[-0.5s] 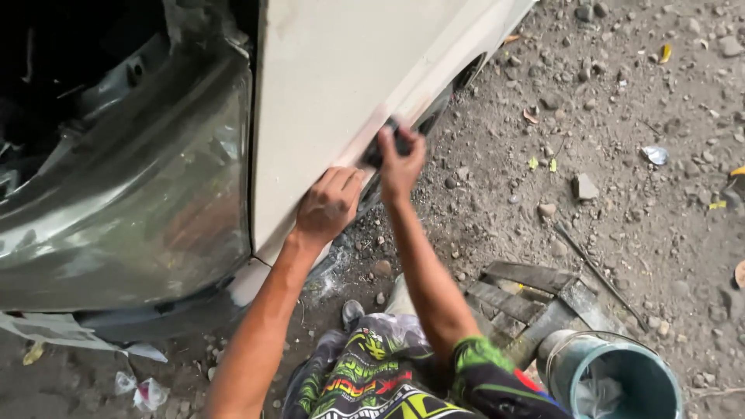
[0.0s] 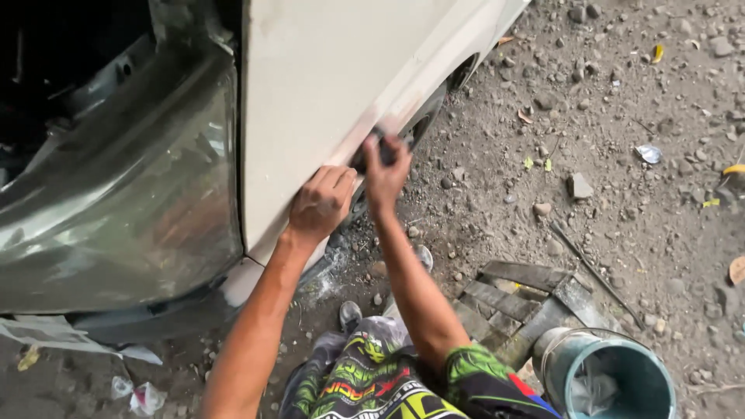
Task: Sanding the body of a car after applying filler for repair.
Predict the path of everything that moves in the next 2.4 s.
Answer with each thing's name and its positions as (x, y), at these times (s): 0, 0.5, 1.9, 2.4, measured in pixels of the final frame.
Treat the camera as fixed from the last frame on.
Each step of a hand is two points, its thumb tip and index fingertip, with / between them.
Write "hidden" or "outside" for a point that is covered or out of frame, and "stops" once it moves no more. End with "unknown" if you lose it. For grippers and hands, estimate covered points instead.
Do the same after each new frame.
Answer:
black sanding block: (375, 150) (400, 107) (376, 157) (362, 175)
left hand: (348, 181)/(351, 171) (350, 182)/(352, 173) (321, 201)/(328, 188) (319, 204)/(327, 191)
right hand: (380, 126)/(393, 125) (400, 107)/(411, 104) (365, 149)/(381, 146) (354, 167)/(370, 165)

